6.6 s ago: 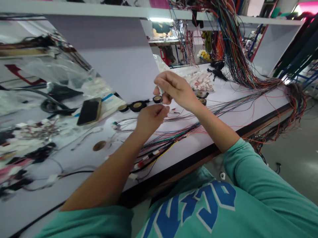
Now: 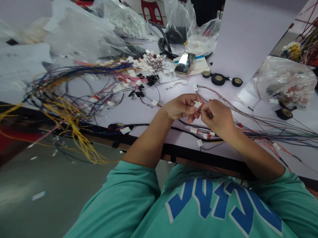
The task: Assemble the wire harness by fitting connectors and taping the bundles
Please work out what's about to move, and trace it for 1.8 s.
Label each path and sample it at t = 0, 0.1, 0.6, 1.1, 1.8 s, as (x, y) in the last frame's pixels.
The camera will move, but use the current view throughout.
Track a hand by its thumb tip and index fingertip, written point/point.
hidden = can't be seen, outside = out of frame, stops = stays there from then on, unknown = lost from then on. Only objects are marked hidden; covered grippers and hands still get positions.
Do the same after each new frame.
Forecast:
multicolored wire bundle with white connector: (210, 114) (209, 116) (212, 105) (218, 107) (218, 112)
left hand: (197, 112)/(201, 106) (198, 108)/(201, 102) (200, 96)/(198, 95) (199, 95)/(197, 94) (192, 100)/(198, 97)
right hand: (203, 110)/(201, 114) (205, 106)/(203, 111) (205, 111)/(202, 100) (220, 117)/(222, 118) (234, 120)/(232, 117)

